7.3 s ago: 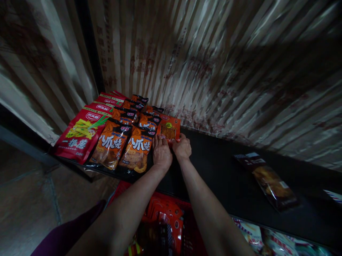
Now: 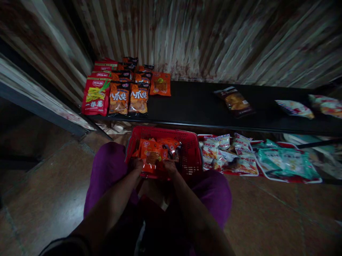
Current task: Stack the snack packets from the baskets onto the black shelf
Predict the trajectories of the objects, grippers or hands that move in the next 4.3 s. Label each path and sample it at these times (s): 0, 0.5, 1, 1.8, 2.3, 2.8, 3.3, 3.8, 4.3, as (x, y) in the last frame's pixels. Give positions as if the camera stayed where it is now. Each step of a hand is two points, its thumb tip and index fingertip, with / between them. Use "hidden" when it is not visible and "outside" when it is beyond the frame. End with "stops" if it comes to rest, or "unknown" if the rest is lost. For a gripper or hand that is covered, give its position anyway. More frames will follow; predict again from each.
orange snack stick packet: hidden (160, 158) (172, 160) (166, 170) (168, 168) (169, 167) (165, 164) (160, 151) (170, 149)

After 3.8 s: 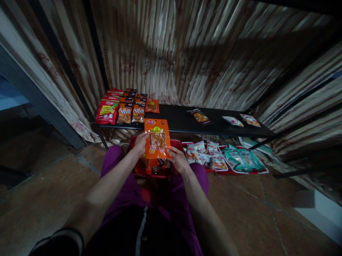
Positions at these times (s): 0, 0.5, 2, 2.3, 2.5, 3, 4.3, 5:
orange snack stick packet: (157, 139) (163, 135) (164, 133) (164, 133) (161, 133) (160, 143) (158, 141) (157, 144)
left hand: (151, 133)/(150, 133) (156, 139)/(157, 135) (160, 149)/(157, 134) (157, 140)/(160, 139) (156, 137)/(162, 138) (153, 141)/(157, 144) (153, 134)/(154, 133) (153, 135)/(153, 132)
right hand: (167, 150)/(167, 148) (169, 150)/(172, 148) (167, 146)/(168, 141) (162, 148)/(162, 142) (158, 151)/(158, 143) (172, 137)/(174, 133) (166, 156)/(167, 154) (165, 157)/(166, 155)

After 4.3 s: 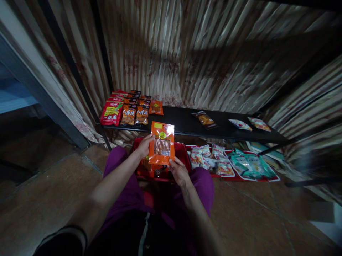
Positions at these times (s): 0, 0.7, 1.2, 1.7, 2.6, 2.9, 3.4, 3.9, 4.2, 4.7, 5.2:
orange snack stick packet: (162, 144) (161, 146) (163, 145) (164, 145) (167, 147) (169, 149) (169, 153) (164, 150) (165, 149) (167, 148) (166, 135)
left hand: (156, 137)/(157, 136) (156, 137)/(156, 134) (157, 158)/(160, 147) (157, 161)/(160, 148) (165, 167)/(169, 152) (167, 169)/(171, 158) (159, 155)/(157, 151) (156, 153)/(153, 151) (158, 154)/(155, 152) (161, 157)/(161, 149) (162, 143)/(161, 136)
right hand: (169, 160)/(170, 158) (168, 161)/(170, 159) (170, 159)/(172, 157) (169, 159)/(174, 149) unknown

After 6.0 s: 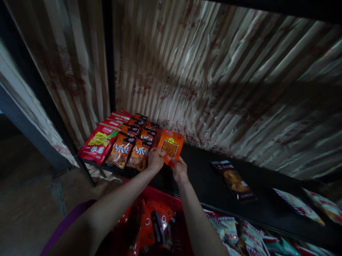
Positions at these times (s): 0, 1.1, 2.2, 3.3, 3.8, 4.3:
orange snack stick packet: (170, 147) (163, 143) (162, 143) (161, 147) stops
orange snack stick packet: hidden (136, 222) (136, 222) (135, 221) (138, 227) (151, 251)
left hand: (160, 157)/(164, 151) (161, 156)/(163, 149) (162, 159)/(159, 151) (131, 237)/(135, 223) (128, 228)/(127, 229) (145, 221)/(145, 222)
right hand: (171, 158)/(173, 154) (168, 152)/(167, 149) (167, 154)/(168, 149) unknown

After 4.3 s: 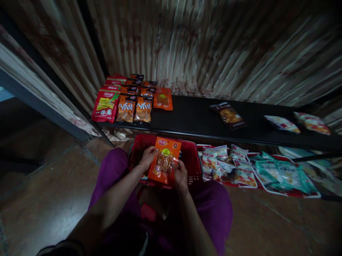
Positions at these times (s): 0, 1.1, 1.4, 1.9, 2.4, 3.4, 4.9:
orange snack stick packet: (165, 161) (170, 171) (171, 170) (171, 170) (164, 170) (158, 155) (168, 151)
left hand: (158, 150)/(158, 151) (162, 148)/(162, 152) (161, 148)/(161, 151) (163, 161)/(164, 159) (157, 154)/(158, 152) (151, 142)/(151, 140) (162, 167)/(159, 148)

